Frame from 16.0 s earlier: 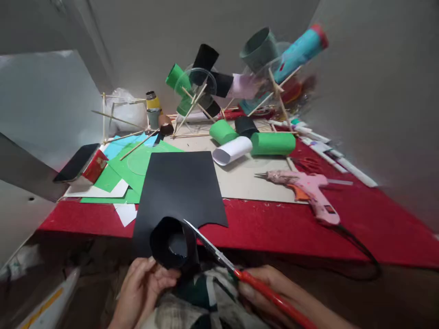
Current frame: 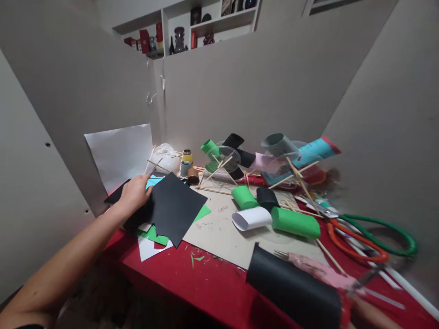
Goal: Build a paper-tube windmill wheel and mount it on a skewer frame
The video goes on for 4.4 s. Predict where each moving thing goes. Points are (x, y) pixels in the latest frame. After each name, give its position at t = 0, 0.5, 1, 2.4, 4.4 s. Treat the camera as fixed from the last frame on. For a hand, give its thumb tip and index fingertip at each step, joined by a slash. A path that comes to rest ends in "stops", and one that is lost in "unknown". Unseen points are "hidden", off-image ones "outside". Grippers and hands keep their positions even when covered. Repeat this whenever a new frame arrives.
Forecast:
black paper tube: hidden (239, 253) (192, 270) (198, 280) (210, 313)
small red-handled scissors: hidden (284, 265) (274, 306) (245, 323) outside
left hand: (154, 188)/(154, 185) (210, 244)/(209, 218) (188, 237)/(206, 245) (197, 263)/(204, 260) (213, 272)/(224, 288)

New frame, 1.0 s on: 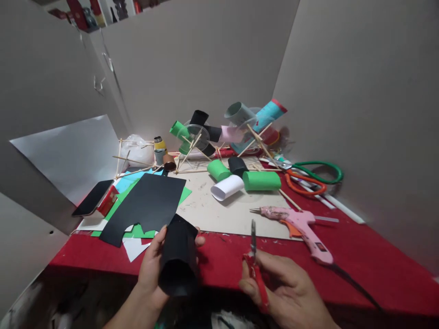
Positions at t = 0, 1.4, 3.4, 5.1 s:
black paper tube: (180, 257) (188, 264) (205, 291) (205, 298)
small red-handled scissors: (254, 262) (235, 286) (250, 294) (254, 301)
left hand: (171, 227)/(189, 228) (185, 248)/(190, 243) (201, 251)/(213, 262) (203, 254)/(224, 272)
right hand: (231, 275)/(254, 292) (219, 298)/(253, 306) (243, 311)/outside (250, 327)/outside

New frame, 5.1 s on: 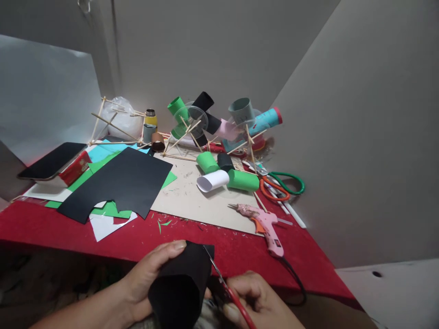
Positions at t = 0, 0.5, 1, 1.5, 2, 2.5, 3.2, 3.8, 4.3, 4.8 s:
black paper tube: (180, 283) (184, 288) (191, 292) (199, 297) (205, 297) (195, 294) (201, 215) (217, 184) stops
small red-handled scissors: (225, 286) (227, 292) (227, 299) (223, 298) (226, 304) (227, 298) (266, 265) (246, 238) (252, 240) (275, 270)
small black paper offcut: hidden hidden hidden hidden hidden (207, 269) (252, 230) (236, 212) (244, 206) hidden
right hand: (223, 312)/(246, 317) (218, 317)/(251, 322) (217, 324)/(248, 327) (214, 315)/(249, 327) (217, 325)/outside (225, 320)/(251, 328) (276, 273)/(265, 304) (256, 236)/(237, 264) (264, 234)/(250, 276) (302, 274)/(288, 324)

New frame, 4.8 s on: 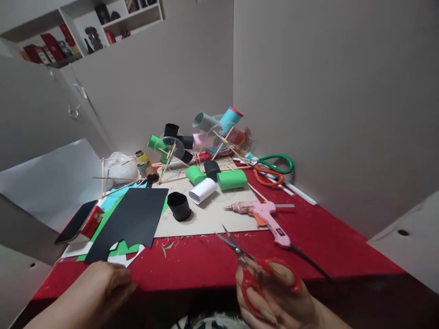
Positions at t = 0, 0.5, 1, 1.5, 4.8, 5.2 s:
black paper tube: (179, 206) (179, 207) (184, 249) hidden (165, 280) (168, 280)
small red-handled scissors: (248, 265) (253, 276) (262, 288) hidden (210, 278) (215, 281)
left hand: (135, 285)/(127, 300) (179, 214)/(183, 206) (184, 265)/(176, 271) (172, 283)/(170, 251) (167, 253)/(181, 260) (173, 253)/(185, 257)
right hand: (267, 262)/(272, 318) (274, 289)/(244, 315) (231, 308)/(220, 260) unknown

